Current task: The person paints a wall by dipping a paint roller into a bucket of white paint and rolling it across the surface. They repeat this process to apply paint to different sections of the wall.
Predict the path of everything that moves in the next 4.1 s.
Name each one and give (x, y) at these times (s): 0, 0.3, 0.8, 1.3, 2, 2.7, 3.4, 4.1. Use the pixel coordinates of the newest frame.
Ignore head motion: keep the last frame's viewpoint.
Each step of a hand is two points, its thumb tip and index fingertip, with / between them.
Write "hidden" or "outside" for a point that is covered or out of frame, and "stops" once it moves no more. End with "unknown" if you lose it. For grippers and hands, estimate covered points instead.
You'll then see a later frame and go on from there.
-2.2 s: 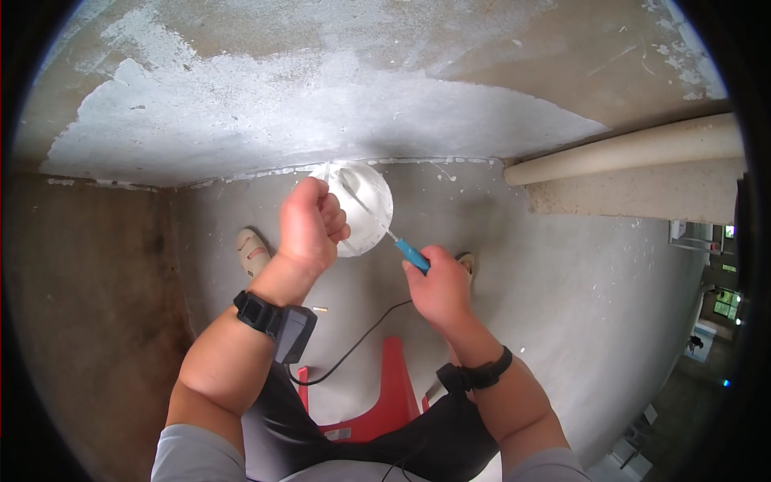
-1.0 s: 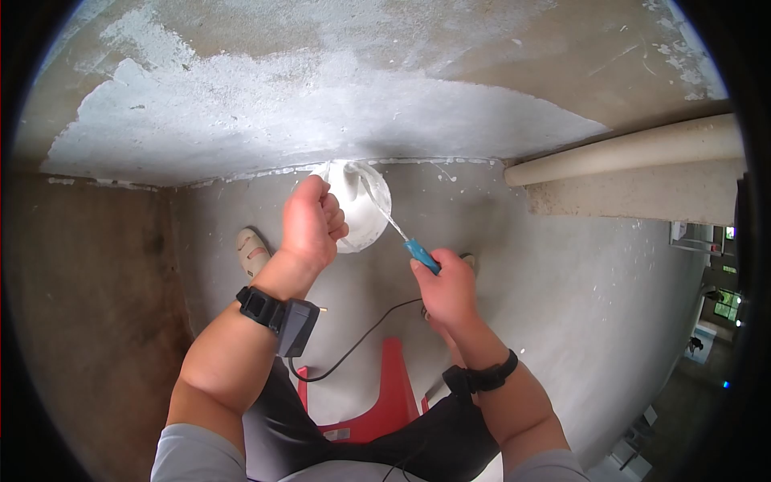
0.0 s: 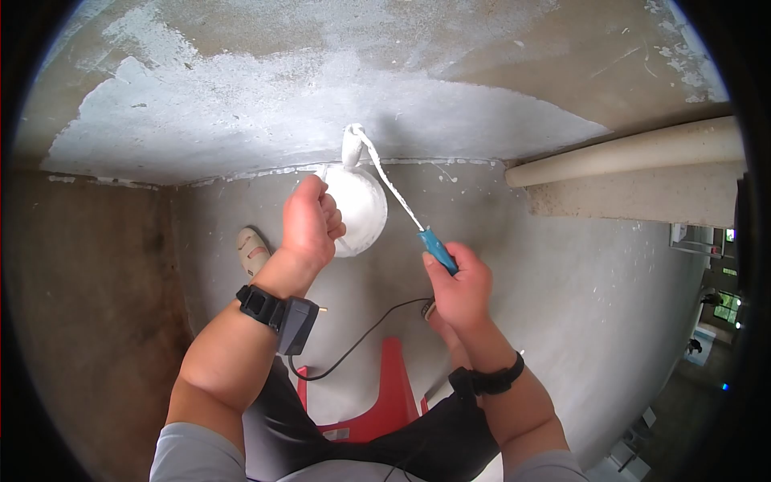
paint roller with blue handle: (388, 183) (384, 213) (381, 221) (383, 219) (397, 186) (390, 221) stops
right hand: (429, 256)/(439, 256) (426, 267)/(435, 267) (420, 270)/(431, 274) (418, 269)/(428, 272) (437, 259)/(444, 262) (425, 271)/(435, 274) (419, 267)/(428, 270) (425, 268)/(434, 273)

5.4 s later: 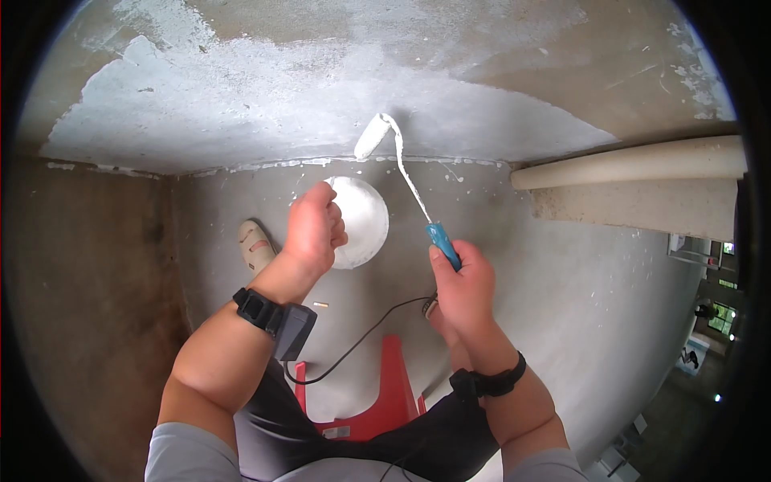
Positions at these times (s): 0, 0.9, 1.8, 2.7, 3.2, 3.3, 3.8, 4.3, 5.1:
paint roller with blue handle: (404, 174) (482, 143) (444, 141) (440, 111) (489, 34) (499, 16) (469, 39) (428, 125) (428, 136)
white paint bucket: (348, 223) (366, 243) (354, 245) (359, 249) (357, 238) (359, 234) (353, 231) (369, 249) (338, 238)
left hand: (331, 194)/(322, 208) (347, 207)/(340, 222) (367, 220)/(366, 226) (373, 223)/(373, 229) (371, 214)/(371, 221) (370, 211)/(370, 219) (371, 204)/(360, 219) (387, 217)/(380, 230) (362, 199)/(365, 220)
right hand: (435, 249)/(442, 256) (462, 245)/(462, 265) (428, 239)/(426, 257) (419, 208)/(415, 224) (442, 154)/(430, 173) (450, 145)/(432, 162) (448, 156)/(420, 167) (427, 214)/(417, 228) (418, 218)/(414, 234)

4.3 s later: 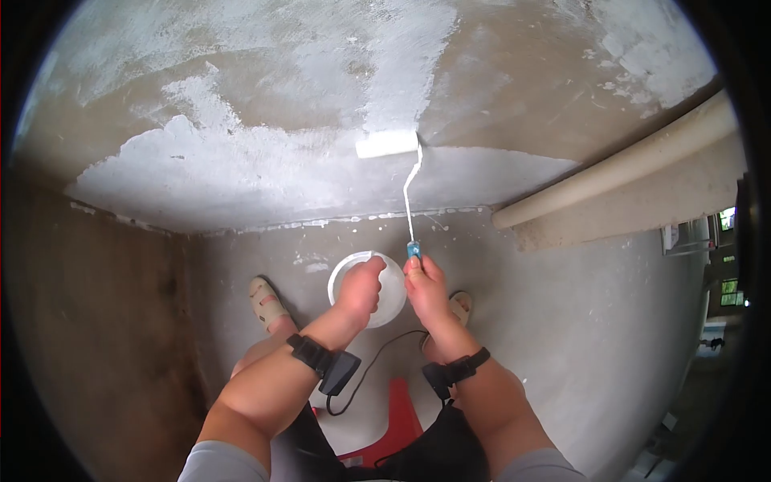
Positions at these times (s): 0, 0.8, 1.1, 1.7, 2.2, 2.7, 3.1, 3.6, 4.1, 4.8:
paint roller with blue handle: (406, 187) (407, 195) (407, 194) (404, 177) (404, 132) (402, 128) (399, 169) (396, 151) (396, 119) (430, 153)
white paint bucket: (367, 289) (342, 283) (337, 282) (348, 286) (345, 280) (356, 279) (343, 289) (343, 288) (340, 273) (336, 279)
left hand: (380, 263)/(375, 274) (359, 250)/(363, 267) (367, 256)/(365, 272) (393, 272)/(369, 284) (386, 260)/(379, 265) (386, 256)/(380, 265) (395, 273)/(372, 279) (378, 264)/(369, 279) (361, 247)/(370, 263) (341, 239)/(361, 264)
right hand: (412, 257)/(405, 269) (406, 262)/(403, 276) (406, 261)/(402, 275) (397, 252)/(392, 265) (393, 229)/(386, 244) (393, 224)/(385, 241) (396, 246)/(391, 264) (387, 236)/(380, 254) (372, 219)/(364, 238) (397, 252)/(395, 256)

